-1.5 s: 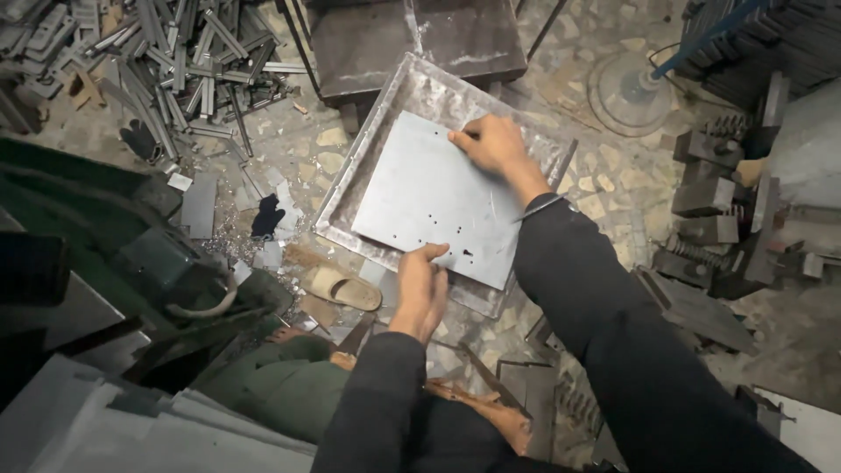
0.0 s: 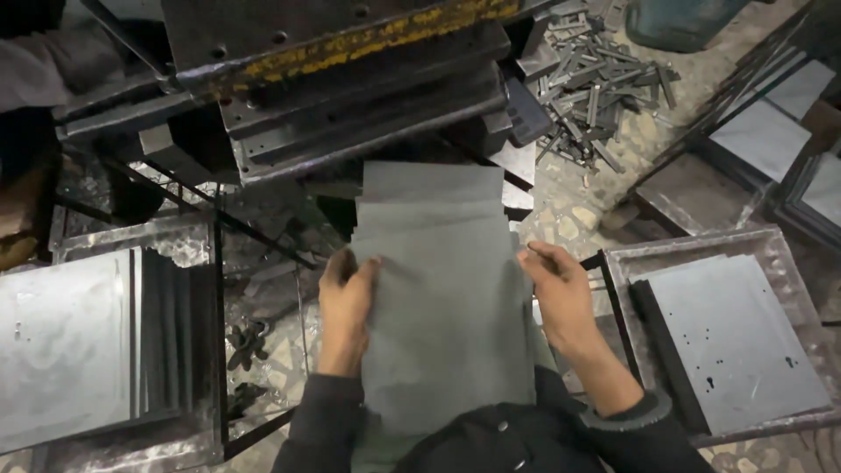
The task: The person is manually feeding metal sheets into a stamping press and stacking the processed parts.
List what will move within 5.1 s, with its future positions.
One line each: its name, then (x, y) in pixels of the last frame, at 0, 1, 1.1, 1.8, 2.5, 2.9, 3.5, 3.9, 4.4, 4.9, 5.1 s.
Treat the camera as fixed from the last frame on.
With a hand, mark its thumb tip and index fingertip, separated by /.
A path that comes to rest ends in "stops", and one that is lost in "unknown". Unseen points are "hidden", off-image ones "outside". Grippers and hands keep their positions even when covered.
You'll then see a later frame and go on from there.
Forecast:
stack of punched grey metal sheets: (444, 326) (474, 363) (480, 372) (448, 374) (461, 321) (470, 309) (462, 326) (417, 273) (681, 354) (685, 378) (653, 346)
left hand: (378, 258)/(352, 249) (399, 375)/(350, 323) (397, 391)/(349, 340) (396, 366)/(371, 347) (415, 321)/(343, 222) (382, 336)/(399, 298) (387, 326)/(389, 290) (393, 304)/(380, 287) (623, 337)/(600, 354) (658, 352)/(639, 354) (640, 347)/(625, 356)
right hand: (516, 252)/(525, 243) (588, 378)/(610, 340) (591, 387)/(638, 339) (517, 360)/(529, 345) (568, 257)/(541, 220) (551, 308)/(524, 277) (539, 308)/(520, 283) (531, 287)/(526, 273) (766, 342)/(768, 367) (757, 365)/(767, 379) (722, 334)/(731, 351)

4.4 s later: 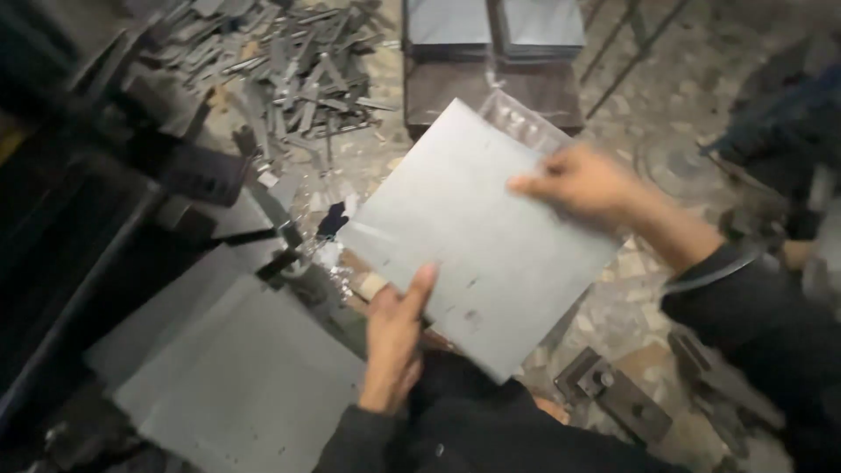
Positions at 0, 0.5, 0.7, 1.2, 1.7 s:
stack of punched grey metal sheets: (480, 236) (525, 211) (491, 206) (466, 193) (486, 194)
left hand: (424, 277)/(426, 297) (473, 239)/(466, 249) (462, 244)/(462, 256) (486, 243)/(479, 250) (431, 208)/(389, 202)
right hand: (512, 186)/(530, 199) (548, 169)/(565, 167) (516, 163)/(533, 165) (481, 152)/(493, 160) (549, 171)/(564, 171)

